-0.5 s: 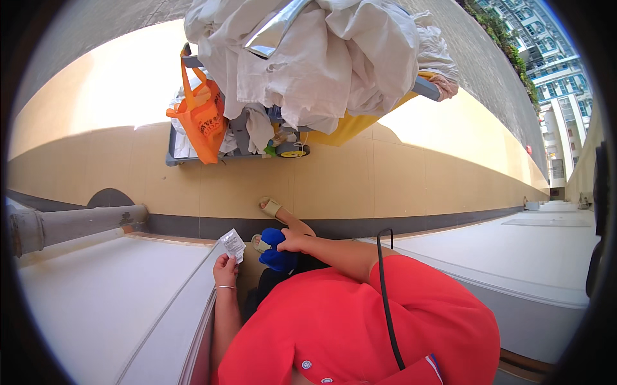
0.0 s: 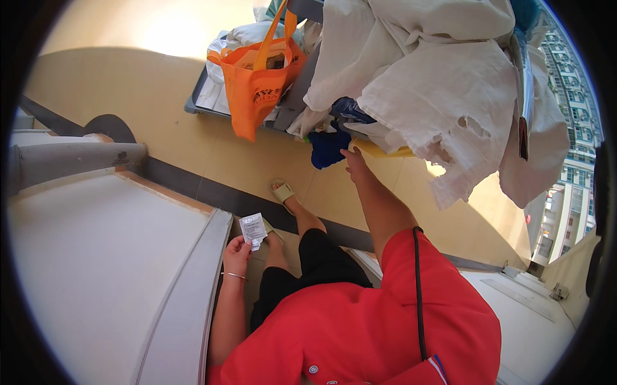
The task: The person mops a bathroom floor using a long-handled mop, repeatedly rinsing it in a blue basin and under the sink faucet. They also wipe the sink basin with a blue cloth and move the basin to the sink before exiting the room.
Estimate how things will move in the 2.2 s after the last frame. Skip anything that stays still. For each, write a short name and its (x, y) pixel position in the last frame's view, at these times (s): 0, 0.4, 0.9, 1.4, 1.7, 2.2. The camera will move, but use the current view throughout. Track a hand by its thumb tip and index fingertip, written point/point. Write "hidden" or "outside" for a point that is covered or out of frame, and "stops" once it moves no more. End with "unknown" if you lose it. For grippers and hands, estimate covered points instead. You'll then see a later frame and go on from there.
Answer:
small white sachet: (253, 230) (261, 218) (243, 186) (243, 127) (244, 121) hidden
left hand: (249, 241)/(249, 238) (258, 229)/(257, 226) (247, 235)/(246, 232) (271, 291)/(265, 290) (276, 292)/(269, 291) (284, 292)/(272, 284)
right hand: (339, 154)/(348, 151) (273, 218)/(268, 217) (243, 184)/(241, 182) (246, 126)/(245, 124) (257, 146)/(261, 143) (330, 241)/(331, 221)

